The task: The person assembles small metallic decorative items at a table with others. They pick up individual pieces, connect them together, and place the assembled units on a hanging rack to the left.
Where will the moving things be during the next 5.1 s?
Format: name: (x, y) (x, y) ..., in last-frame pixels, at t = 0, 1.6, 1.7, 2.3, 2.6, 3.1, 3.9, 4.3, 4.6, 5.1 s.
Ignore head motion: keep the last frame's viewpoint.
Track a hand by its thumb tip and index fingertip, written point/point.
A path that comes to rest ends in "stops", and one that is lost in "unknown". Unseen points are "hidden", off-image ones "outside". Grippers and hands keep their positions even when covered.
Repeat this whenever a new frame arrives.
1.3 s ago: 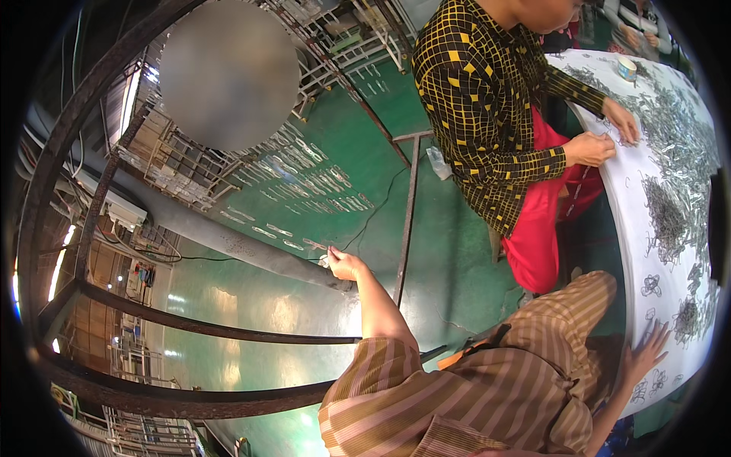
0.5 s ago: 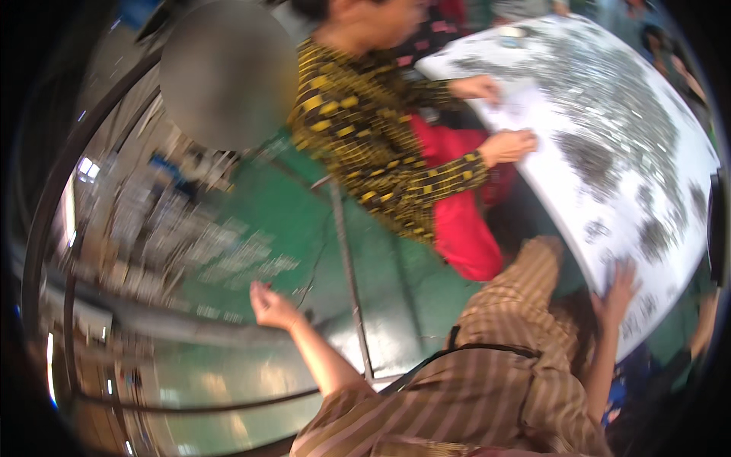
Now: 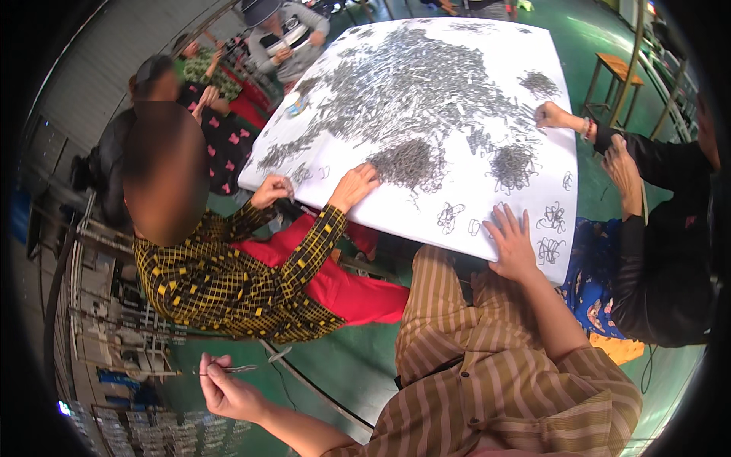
chain of metal clips and wire hooks: (232, 369) (477, 268) (478, 269) (484, 269) (480, 269) (475, 258) (468, 266) (466, 270) (470, 280) (468, 279)
flat silver metal clip: hidden hidden hidden hidden (483, 203) (472, 230) (464, 259) (460, 264) (463, 275) (461, 276)
left hand: (207, 365)/(200, 351) (469, 269)/(476, 259) (469, 269)/(476, 258) (478, 269)/(484, 259) (478, 266)/(483, 257) (473, 261)/(474, 255) (400, 216)/(402, 213) (427, 218)/(427, 215) (509, 245)/(510, 241) (399, 200)/(400, 198)
right hand: (493, 265)/(487, 224) (482, 201)/(480, 192) (486, 199)/(485, 192) (490, 200)/(491, 197) (486, 207)/(484, 201) (475, 238)/(475, 233) (468, 269)/(469, 258) (464, 276)/(464, 263) (464, 286)/(464, 273) (463, 289)/(462, 274)

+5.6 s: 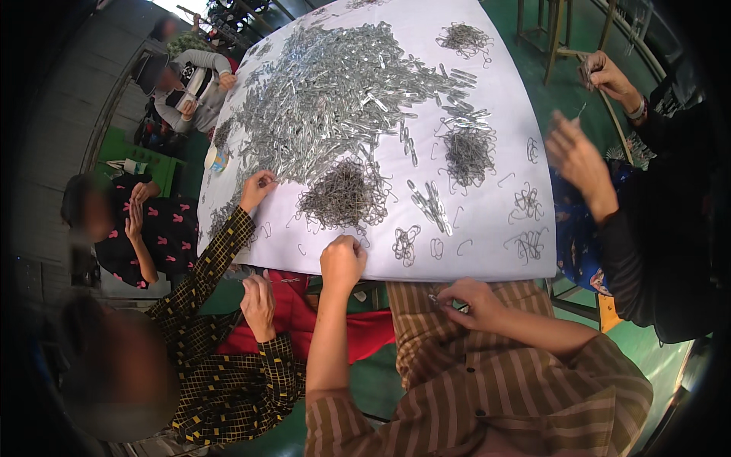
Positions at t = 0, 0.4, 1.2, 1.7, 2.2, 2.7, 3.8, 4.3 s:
chain of metal clips and wire hooks: (448, 303) (442, 289) (446, 297) (452, 280) (456, 283) (470, 284) (447, 287) (455, 292)
flat silver metal clip: hidden hidden (440, 214) (448, 249) (458, 270) (467, 280) hidden hidden
left hand: (359, 250)/(357, 248) (427, 286)/(425, 286) (437, 297)/(436, 293) (449, 285)/(446, 283) (444, 269)/(445, 264) (466, 215)/(465, 212) (442, 284)/(441, 281) (447, 292)/(446, 289)
right hand: (446, 309)/(442, 300) (451, 300)/(448, 288) (443, 218)/(450, 210) (443, 249)/(451, 250) (457, 277)/(466, 273) (466, 290)/(473, 285) (458, 258)/(461, 251) (440, 197)/(446, 192)

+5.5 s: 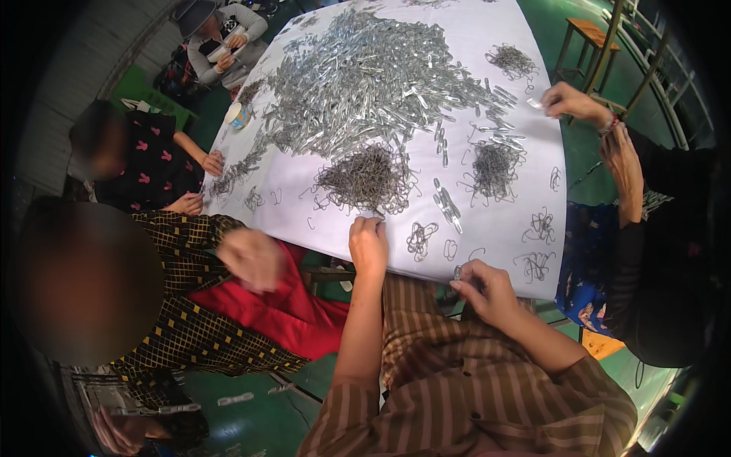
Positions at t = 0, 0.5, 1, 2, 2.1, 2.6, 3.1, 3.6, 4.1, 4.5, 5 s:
chain of metal clips and wire hooks: (457, 279) (459, 280) (451, 281) (453, 292) (454, 292) (458, 281) (462, 264) (460, 275) (452, 280) stops
flat silver metal clip: hidden hidden hidden hidden hidden (456, 245) (461, 254) (458, 271) (450, 276) stops
left hand: (380, 224)/(377, 222) (391, 231)/(387, 233) (442, 276)/(442, 272) (444, 287)/(442, 285) (445, 285)/(444, 283) (451, 274)/(449, 270) (431, 253)/(433, 243) (364, 198)/(365, 188) (375, 189)/(383, 174) (366, 198)/(375, 189) (396, 184)/(399, 177)
right hand: (455, 285)/(463, 281) (456, 286)/(466, 281) (452, 289)/(460, 283) (457, 208)/(457, 203) (457, 209)/(456, 206) (459, 252)/(455, 238) (466, 271)/(464, 251) (464, 284)/(461, 266) (459, 290)/(454, 273) stops

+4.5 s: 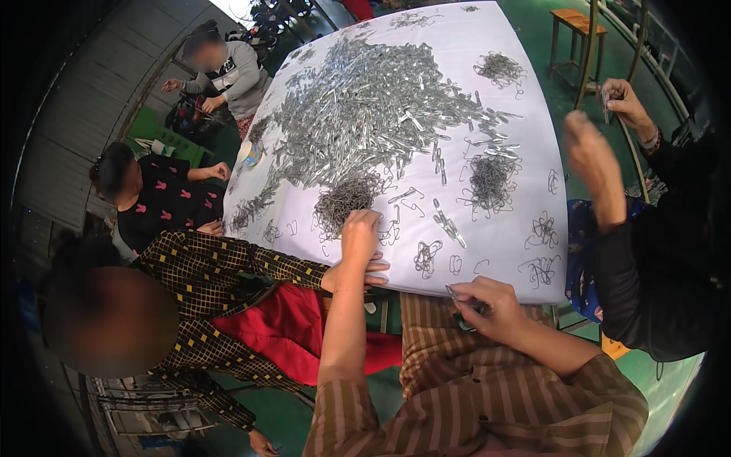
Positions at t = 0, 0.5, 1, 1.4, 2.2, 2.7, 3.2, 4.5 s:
chain of metal clips and wire hooks: (453, 295) (453, 297) (454, 297) (453, 300) (453, 302) (455, 301) (451, 288) (414, 319)
left hand: (372, 223)/(380, 214) (399, 207)/(402, 200) (403, 210)/(413, 198) (400, 236)/(411, 226) (385, 221)/(383, 220) (408, 219)/(404, 221) (438, 277)/(435, 277) (397, 325)/(381, 315)
right hand: (462, 305)/(454, 288) (462, 305)/(456, 289) (463, 308)/(455, 291) (462, 312)/(455, 295) (460, 313)/(453, 297) (463, 308)/(456, 290) (463, 297)/(457, 280) (457, 223)/(455, 214)

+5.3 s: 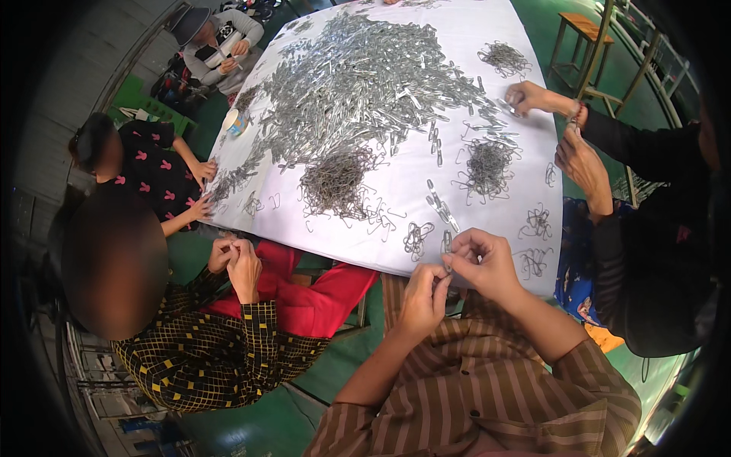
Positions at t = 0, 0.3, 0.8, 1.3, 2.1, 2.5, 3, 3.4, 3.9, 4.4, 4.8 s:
chain of metal clips and wire hooks: (448, 272) (446, 270) (445, 269) (441, 269) (416, 291) (245, 318) (141, 433) outside outside outside outside
flat silver metal clip: (447, 247) (446, 259) (445, 262) (444, 261) (406, 306) (57, 361) hidden hidden hidden hidden hidden
left hand: (446, 279)/(443, 275) (395, 245)/(395, 242) (387, 231)/(387, 234) (436, 261)/(431, 260) (373, 300)/(350, 290) unknown
right hand: (447, 256)/(454, 254) (444, 273)/(453, 269) (444, 278)/(454, 274) (444, 276)/(453, 270) (465, 273)/(469, 238) (470, 272)/(453, 236) (473, 266)/(454, 227) (475, 253)/(454, 221) (476, 245)/(457, 218) stops

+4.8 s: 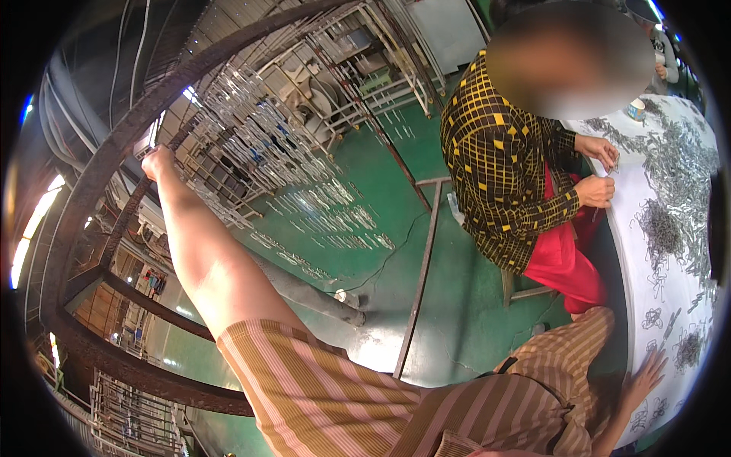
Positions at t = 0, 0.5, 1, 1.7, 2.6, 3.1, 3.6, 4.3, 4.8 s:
chain of metal clips and wire hooks: (249, 232) (269, 237) (269, 237) (269, 237) (269, 237) hidden hidden hidden hidden
metal clip with wire hook: hidden hidden hidden (337, 273) (366, 285) (448, 293) (541, 296) (628, 363) (621, 357)
flat silver metal clip: hidden hidden hidden hidden hidden hidden (665, 332) (658, 350) (643, 351)
left hand: (160, 144)/(158, 151) (230, 257)/(235, 261) (335, 283)/(327, 284) (353, 273)/(349, 273) (356, 278)/(355, 282) (369, 287)/(369, 293) (538, 293)/(535, 291) (628, 360)/(630, 354) (619, 362)/(624, 357)

